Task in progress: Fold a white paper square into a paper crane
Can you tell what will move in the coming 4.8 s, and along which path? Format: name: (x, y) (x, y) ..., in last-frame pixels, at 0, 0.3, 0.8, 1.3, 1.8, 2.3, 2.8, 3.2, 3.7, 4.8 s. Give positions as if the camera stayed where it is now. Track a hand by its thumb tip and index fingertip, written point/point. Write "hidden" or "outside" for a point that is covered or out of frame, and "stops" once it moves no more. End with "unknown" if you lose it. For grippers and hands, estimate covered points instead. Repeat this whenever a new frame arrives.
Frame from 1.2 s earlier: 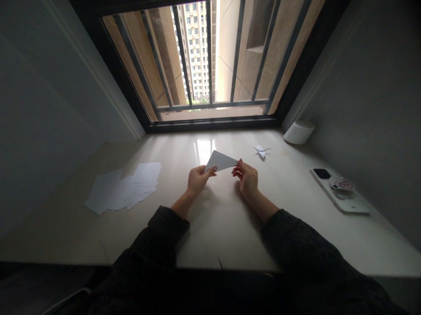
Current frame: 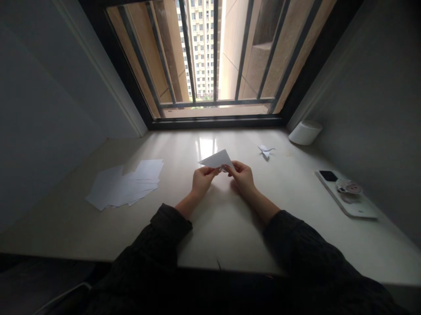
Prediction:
left hand: (221, 169)/(220, 170) (213, 162)/(213, 166) (211, 161)/(208, 167) (208, 158)/(210, 165) (199, 155)/(200, 153) (214, 166)/(212, 156) (213, 163)/(210, 157) (212, 163)/(209, 160) (210, 161)/(206, 162) (204, 157)/(204, 157)
right hand: (225, 166)/(224, 166) (224, 166)/(224, 167) (228, 164)/(230, 160) (230, 163)/(232, 158) (223, 167)/(227, 158) (223, 167)/(225, 159) (222, 168)/(224, 159) (221, 170)/(222, 161) (220, 174)/(221, 159) (230, 162)/(231, 166)

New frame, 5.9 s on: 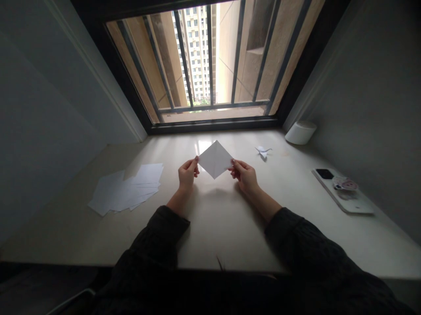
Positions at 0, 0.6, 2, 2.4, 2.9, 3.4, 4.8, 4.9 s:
small white origami paper: (215, 159) (219, 160) (217, 158) (219, 159) (215, 166) (213, 168) (213, 172) (213, 173)
left hand: (198, 157)/(199, 163) (207, 162)/(203, 164) (204, 160)/(200, 160) (206, 162)/(204, 158) (210, 163)/(209, 158) (209, 162)/(208, 160) (211, 165)/(210, 163) (212, 166)/(211, 164)
right hand: (233, 160)/(231, 162) (231, 161)/(231, 163) (229, 164)/(231, 169) (230, 162)/(233, 169) (226, 168)/(230, 172) (224, 168)/(227, 172) (222, 170)/(222, 164) (222, 170)/(221, 164)

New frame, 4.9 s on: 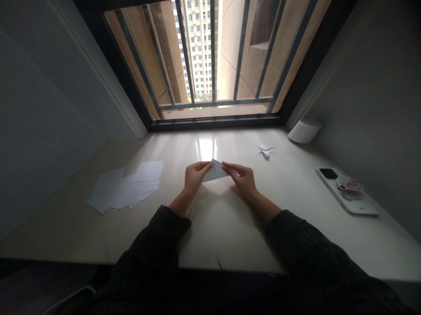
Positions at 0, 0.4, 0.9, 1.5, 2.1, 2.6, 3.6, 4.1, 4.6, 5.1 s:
small white origami paper: (214, 171) (215, 172) (219, 169) (222, 169) (216, 166) (218, 169) (222, 164) (220, 162) (222, 157) (216, 159)
left hand: (213, 165)/(212, 162) (214, 165)/(212, 163) (214, 164)/(213, 163) (217, 166)/(216, 166) (210, 162)/(209, 163) (212, 163)/(212, 166) (222, 172)/(222, 175) (217, 168)/(215, 173) (213, 163)/(211, 160) (217, 165)/(216, 170)
right hand: (224, 169)/(223, 163) (225, 168)/(226, 158) (219, 170)/(219, 168) (221, 169)/(221, 172) (219, 170)/(220, 176) (219, 172)/(221, 178) (236, 159)/(239, 167) (238, 158)/(233, 168) (230, 163)/(228, 169) (222, 168)/(222, 175)

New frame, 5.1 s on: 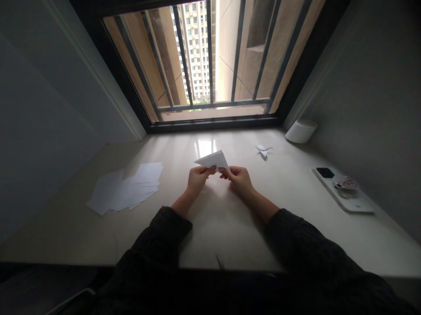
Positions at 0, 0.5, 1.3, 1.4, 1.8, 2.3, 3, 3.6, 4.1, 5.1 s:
left hand: (215, 166)/(215, 170) (202, 158)/(205, 163) (194, 157)/(202, 158) (194, 157)/(201, 157) (198, 157)/(201, 153) (210, 163)/(209, 162) (202, 159)/(202, 162) (212, 163)/(210, 163) (211, 164)/(209, 166) (212, 165)/(207, 162)
right hand: (221, 169)/(221, 176) (224, 167)/(224, 175) (221, 168)/(221, 177) (221, 168)/(221, 177) (223, 168)/(222, 175) (222, 169)/(221, 171) (223, 170)/(222, 171) (232, 161)/(231, 163) (232, 162)/(232, 166) (231, 163)/(239, 162)

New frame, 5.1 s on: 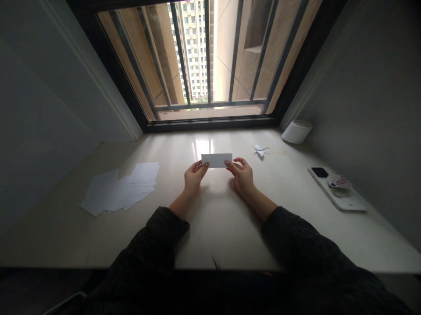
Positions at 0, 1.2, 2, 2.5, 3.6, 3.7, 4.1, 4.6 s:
left hand: (209, 164)/(204, 161) (209, 164)/(204, 163) (216, 170)/(215, 168) (214, 167)/(212, 166) (214, 167)/(213, 166) (213, 167)/(212, 166) (209, 163)/(209, 163) (210, 164)/(209, 164)
right hand: (228, 162)/(236, 161) (229, 161)/(235, 163) (230, 161)/(240, 168) (228, 161)/(234, 159) (227, 162)/(227, 166) (227, 162)/(227, 167) (225, 164)/(225, 169) (218, 171)/(218, 169)

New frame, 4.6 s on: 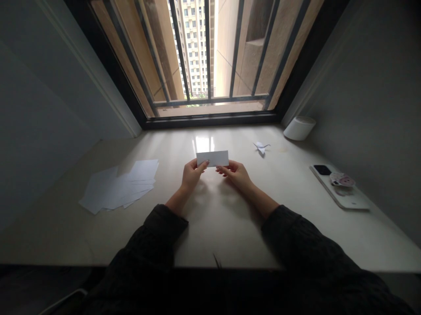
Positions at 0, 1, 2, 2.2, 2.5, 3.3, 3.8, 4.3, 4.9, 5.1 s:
left hand: (210, 162)/(209, 162) (204, 158)/(204, 161) (202, 158)/(203, 163) (200, 158)/(200, 154) (208, 167)/(218, 160) (205, 160)/(204, 159) (204, 158)/(203, 160) (208, 160)/(199, 155) (207, 160)/(205, 158) (206, 160)/(205, 159)
right hand: (219, 168)/(218, 167) (222, 164)/(222, 166) (228, 160)/(220, 165) (219, 167)/(215, 169) (215, 172)/(213, 169) (237, 156)/(222, 158) (226, 160)/(225, 163) (226, 160)/(232, 160) (227, 159)/(227, 159) (227, 159)/(227, 160)

